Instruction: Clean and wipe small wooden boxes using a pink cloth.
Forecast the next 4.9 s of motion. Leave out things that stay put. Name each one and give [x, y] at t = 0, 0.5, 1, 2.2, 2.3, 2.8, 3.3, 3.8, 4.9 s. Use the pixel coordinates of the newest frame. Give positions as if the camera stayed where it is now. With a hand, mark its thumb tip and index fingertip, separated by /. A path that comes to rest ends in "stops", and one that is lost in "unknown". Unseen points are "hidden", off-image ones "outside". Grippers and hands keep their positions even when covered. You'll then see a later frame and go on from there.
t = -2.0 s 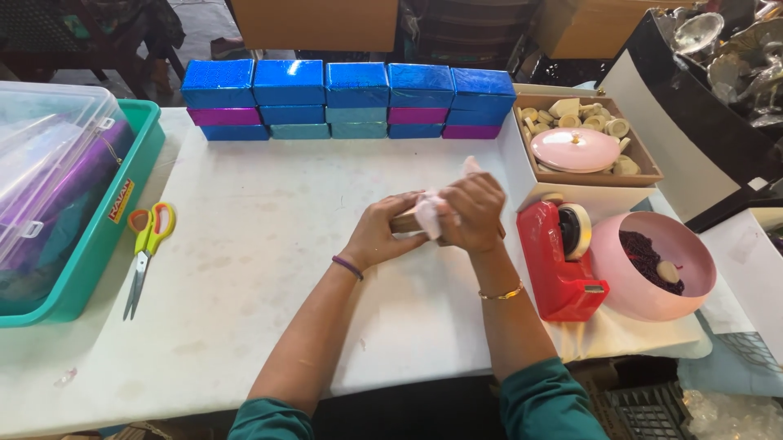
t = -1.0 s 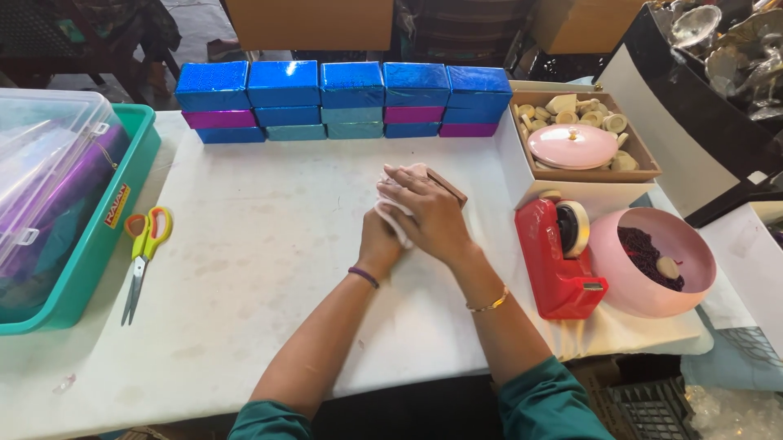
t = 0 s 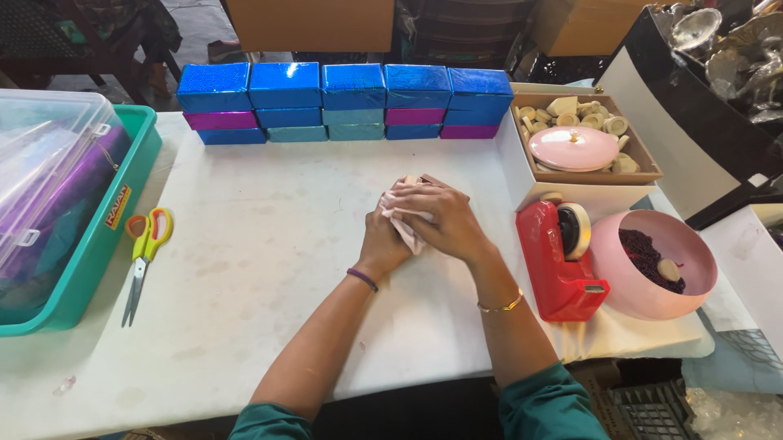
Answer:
small hinged wooden box: [423, 208] [414, 204] [412, 198] [351, 181] [352, 183] [401, 204] [350, 187] [407, 212] [378, 203]
pink cloth: [401, 215] [423, 195] [435, 173] [401, 208] [400, 209] [433, 184] [397, 213] [439, 193] [419, 198]
left hand: [426, 228]/[416, 189] [426, 224]/[399, 173] [414, 222]/[392, 169] [352, 195]/[321, 155] [352, 193]/[321, 160] [396, 210]/[378, 164] [341, 182]/[322, 160] [386, 191]/[385, 175] [355, 177]/[368, 164]
right hand: [397, 214]/[387, 203] [425, 188]/[413, 165] [435, 179]/[429, 157] [399, 191]/[399, 178] [398, 193]/[400, 179] [431, 166]/[432, 151] [403, 186]/[385, 172] [435, 170]/[412, 149] [411, 185]/[393, 171]

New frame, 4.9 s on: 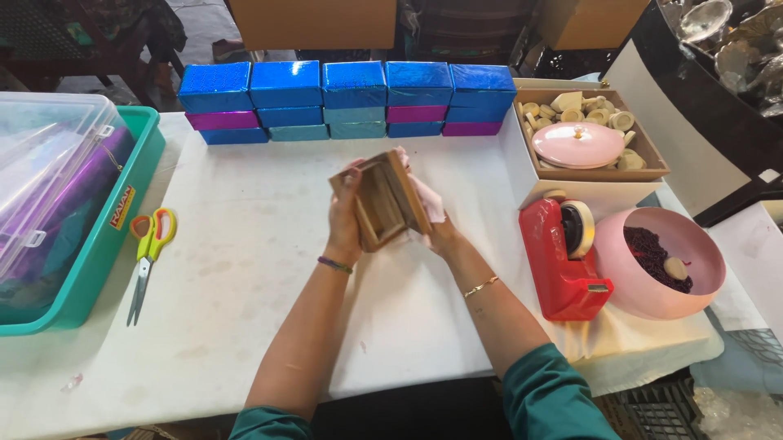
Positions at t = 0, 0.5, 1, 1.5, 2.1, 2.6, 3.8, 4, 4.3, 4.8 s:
small hinged wooden box: [380, 200] [423, 225] [355, 190] [400, 211] [376, 210] [375, 200] [411, 225] [403, 212] stops
pink cloth: [422, 196] [437, 172] [406, 203] [432, 189] [404, 192] [404, 191] [433, 173] [455, 158] [398, 206] [392, 213]
left hand: [357, 175]/[370, 161] [405, 195]/[409, 181] [322, 167]/[347, 154] [380, 186]/[388, 181] [357, 186]/[364, 180] [344, 177]/[362, 172] [395, 202]/[398, 194] [380, 189]/[386, 197] [376, 187]/[384, 185] [376, 185]/[391, 190]
right hand: [414, 182]/[396, 168] [443, 171]/[413, 159] [400, 199]/[389, 188] [430, 171]/[410, 149] [408, 186]/[391, 156] [407, 190]/[395, 170] [421, 186]/[425, 170] [450, 165]/[456, 143] [404, 207]/[397, 191] [389, 215]/[382, 202]

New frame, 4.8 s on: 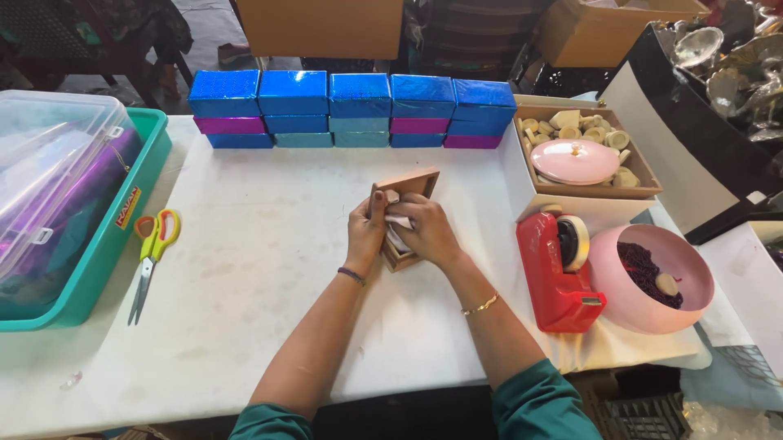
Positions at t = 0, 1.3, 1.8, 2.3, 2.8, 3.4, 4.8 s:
small hinged wooden box: [403, 220] [382, 212] [382, 210] [381, 206] [381, 208] [373, 207] [387, 215]
pink cloth: [396, 221] hidden [395, 221] [379, 233] [389, 219] [374, 228] hidden
left hand: [381, 194]/[395, 199] [373, 188]/[364, 200] [369, 187]/[362, 201] [362, 186]/[359, 199] [361, 186]/[364, 196] [365, 186]/[354, 195] [393, 201]/[374, 199]
right hand: [393, 223]/[386, 210] [377, 237]/[370, 224] [389, 215]/[394, 207] [373, 229]/[365, 220] [395, 211]/[397, 206] [380, 227]/[375, 215] [395, 212]/[394, 204]

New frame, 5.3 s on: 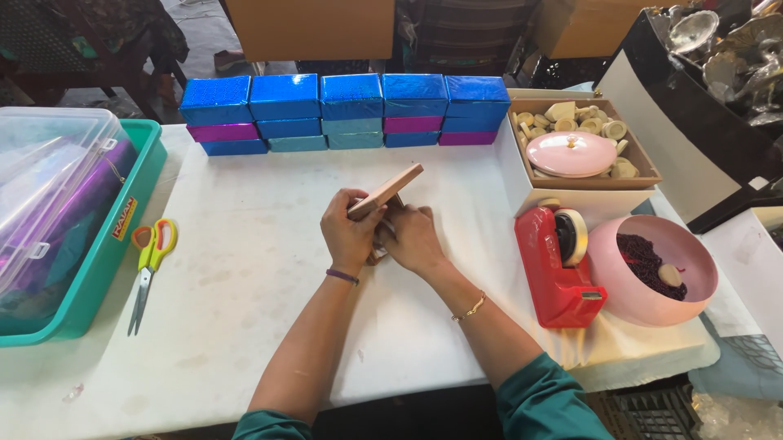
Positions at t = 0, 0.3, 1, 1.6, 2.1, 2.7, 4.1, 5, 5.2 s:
small hinged wooden box: [383, 213] [384, 211] [381, 208] [379, 209] [380, 204] [391, 200] [385, 185] [372, 193] [373, 192]
pink cloth: hidden [382, 231] [375, 233] [382, 228] [370, 234] [388, 202] [375, 207] [396, 202] [401, 204]
left hand: [387, 203]/[366, 198] [383, 201]/[365, 197] [364, 192]/[356, 205] [376, 194]/[356, 202] [364, 189]/[356, 193] [348, 192]/[354, 177] [344, 185]/[375, 197] [327, 187]/[359, 179] [331, 189]/[358, 179]
right hand: [382, 228]/[381, 224] [382, 239]/[375, 228] [369, 234]/[363, 221] [395, 224]/[391, 213] [369, 225]/[364, 215] [387, 199]/[378, 191] [374, 218]/[369, 205] [396, 214]/[390, 191] [398, 212]/[393, 191]

